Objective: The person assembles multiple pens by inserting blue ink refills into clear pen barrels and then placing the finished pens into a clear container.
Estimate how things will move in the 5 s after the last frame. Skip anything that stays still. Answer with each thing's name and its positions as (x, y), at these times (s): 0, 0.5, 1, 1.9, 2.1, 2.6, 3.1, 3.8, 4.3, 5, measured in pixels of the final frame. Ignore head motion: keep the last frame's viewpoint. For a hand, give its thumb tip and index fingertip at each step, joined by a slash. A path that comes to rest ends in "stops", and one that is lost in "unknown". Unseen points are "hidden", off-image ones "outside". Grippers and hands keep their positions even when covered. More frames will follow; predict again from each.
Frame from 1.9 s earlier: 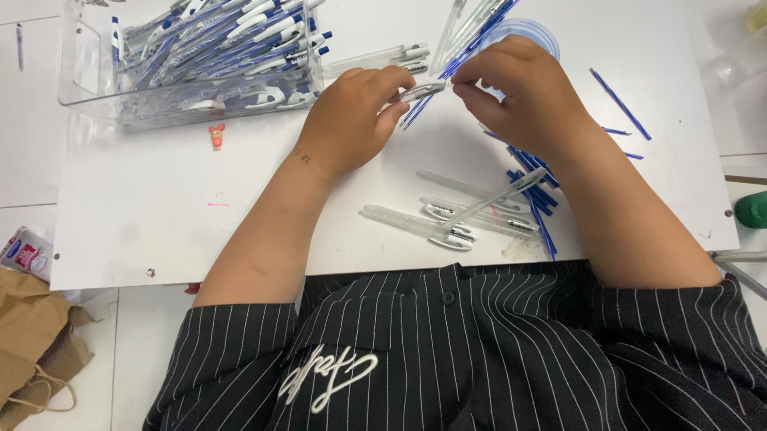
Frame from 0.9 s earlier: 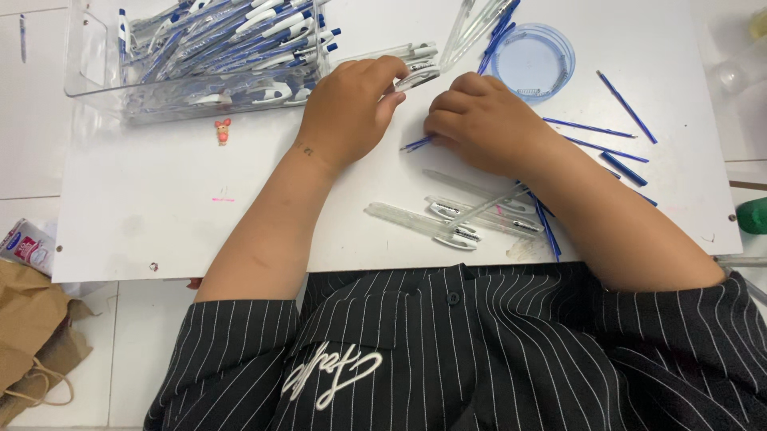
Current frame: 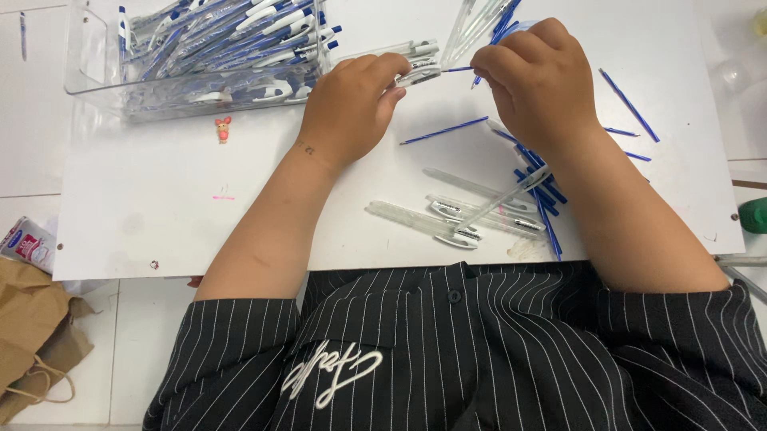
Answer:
clear pen barrel with white clip: (404, 80) (420, 95) (386, 50) (386, 75) (393, 85) (399, 94) (407, 85) (399, 69) (404, 75) (417, 93)
dark blue pen plunger: (626, 166) (626, 166) (626, 166) (626, 166) (626, 166) (618, 162) (509, 78) (475, 55) (489, 45) (471, 83)
left hand: (395, 92)/(402, 74) (412, 104)/(424, 88) (384, 66)/(387, 51) (386, 87)/(388, 70) (389, 99)/(391, 83) (394, 107)/(397, 93) (405, 98)/(406, 78) (408, 87)/(406, 68) (407, 90)/(409, 71) (419, 106)/(424, 80)
right hand: (490, 56)/(481, 69) (464, 84)/(443, 55) (564, 22)/(561, 3) (614, 71)/(603, 76) (616, 97)/(624, 101) (643, 178)/(630, 178) (530, 93)/(529, 83) (500, 62)/(498, 48) (516, 54)/(518, 40) (472, 88)/(471, 71)

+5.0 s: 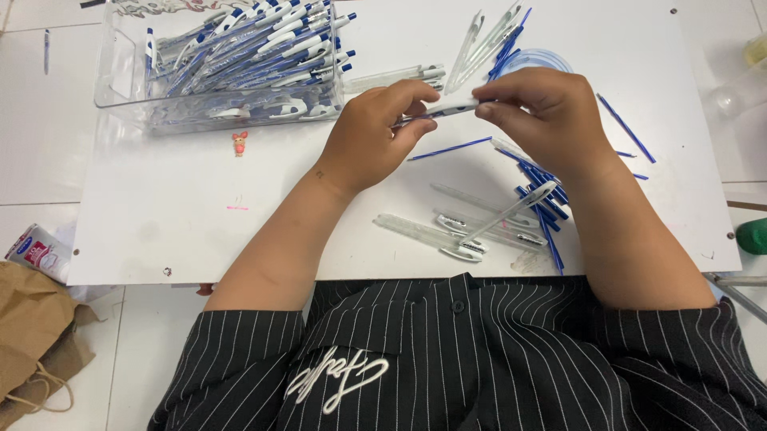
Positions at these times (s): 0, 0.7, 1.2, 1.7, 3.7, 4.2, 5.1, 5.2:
clear pen barrel with white clip: (428, 113) (426, 117) (263, 25) hidden hidden hidden hidden hidden
assembled blue and white pen: hidden hidden hidden hidden (359, 40) (477, 115) hidden hidden
clear plastic container of pens: (219, 63) (219, 63) (219, 63) (219, 63) (219, 63) (219, 63) (234, 58) (235, 60)
thin blue ink refill: (451, 148) (451, 148) (451, 148) (451, 148) (451, 148) (457, 167) (455, 180) (455, 180)
left hand: (430, 124)/(435, 101) (426, 127)/(419, 118) (275, 28)/(269, 9) (247, 39)/(241, 21) (260, 31)/(283, 23) (464, 117)/(447, 106) (117, 63)/(98, 60) (140, 50)/(95, 53)
right hand: (479, 109)/(478, 93) (486, 107)/(486, 106) (523, 71)/(516, 66) (546, 61)/(541, 64) (546, 75)/(546, 68) (510, 84)/(508, 77) (561, 60)/(564, 55) (559, 61)/(562, 55)

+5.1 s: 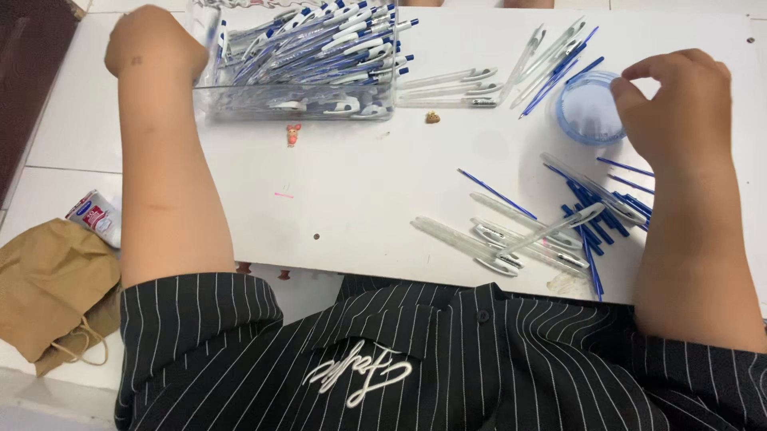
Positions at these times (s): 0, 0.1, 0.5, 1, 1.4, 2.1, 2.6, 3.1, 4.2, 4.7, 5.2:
clear pen barrel with white clip: (449, 103) (449, 103) (449, 103) (478, 100) (441, 108) (446, 124) (459, 123) (451, 126) (463, 118) (473, 113) (468, 110)
left hand: (190, 56)/(174, 52) (211, 46)/(172, 46) (435, 37)/(429, 47) (474, 103)/(479, 104) (453, 115)/(449, 101) (453, 132)/(454, 123) (465, 132)/(455, 126) (460, 132)/(456, 127) (463, 126)/(468, 117) (466, 126)/(472, 113) (463, 122)/(468, 105)
right hand: (618, 80)/(622, 76) (616, 81)/(619, 75) (608, 84)/(610, 82) (546, 108)/(541, 97) (651, 101)/(655, 108) (585, 44)/(563, 40) (579, 107)/(576, 111) (584, 101)/(565, 97) (552, 77)/(560, 77) (526, 91)/(531, 94) (530, 87)/(525, 79)

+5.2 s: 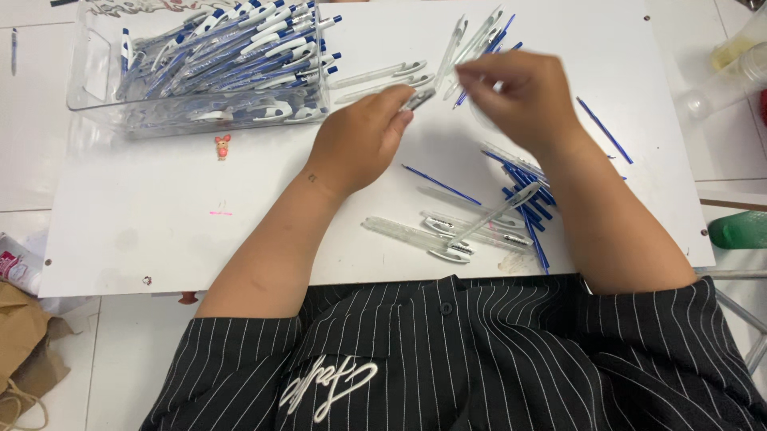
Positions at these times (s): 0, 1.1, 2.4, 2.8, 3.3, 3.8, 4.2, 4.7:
clear pen barrel with white clip: (407, 105) (405, 105) (417, 110) stops
thin blue ink refill: (482, 65) (485, 68) (544, 57) (515, 67) hidden hidden hidden hidden
dark blue pen plunger: hidden hidden hidden hidden (519, 69) (511, 44) (496, 60) (481, 78)
round blue plastic dish: (528, 101) (528, 101) (528, 101) (528, 101) (528, 101) (536, 125) stops
left hand: (404, 117)/(408, 100) (399, 117)/(400, 109) (411, 124)/(418, 103) (416, 132)/(425, 107) (413, 122)/(419, 109) stops
right hand: (465, 77)/(459, 70) (528, 83)/(492, 67) (549, 52)/(563, 39) (518, 64)/(533, 56) (533, 53)/(541, 65) (520, 52)/(518, 56) (499, 66)/(490, 52) (475, 89)/(479, 74)

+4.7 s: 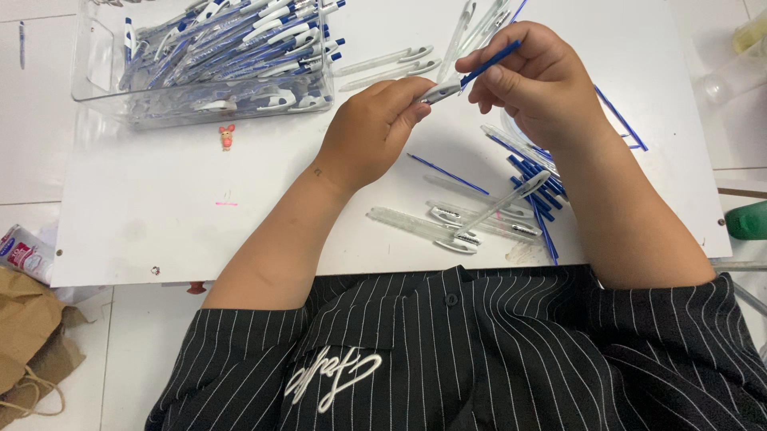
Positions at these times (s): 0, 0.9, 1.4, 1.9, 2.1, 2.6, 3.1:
dark blue pen plunger: (491, 62) (485, 69) (477, 75) (476, 78) (470, 74) hidden hidden
left hand: (421, 106)/(431, 93) (425, 119)/(445, 105) (423, 116)/(443, 104) (422, 120)/(440, 112) (413, 110)/(428, 91) (225, 35)/(237, 33) (366, 69)/(370, 43)
right hand: (485, 74)/(489, 58) (491, 64)/(480, 58) (480, 73)/(484, 74) (477, 69)/(480, 88) (480, 68)/(476, 66) (542, 28)/(536, 27) (530, 33)/(528, 36)

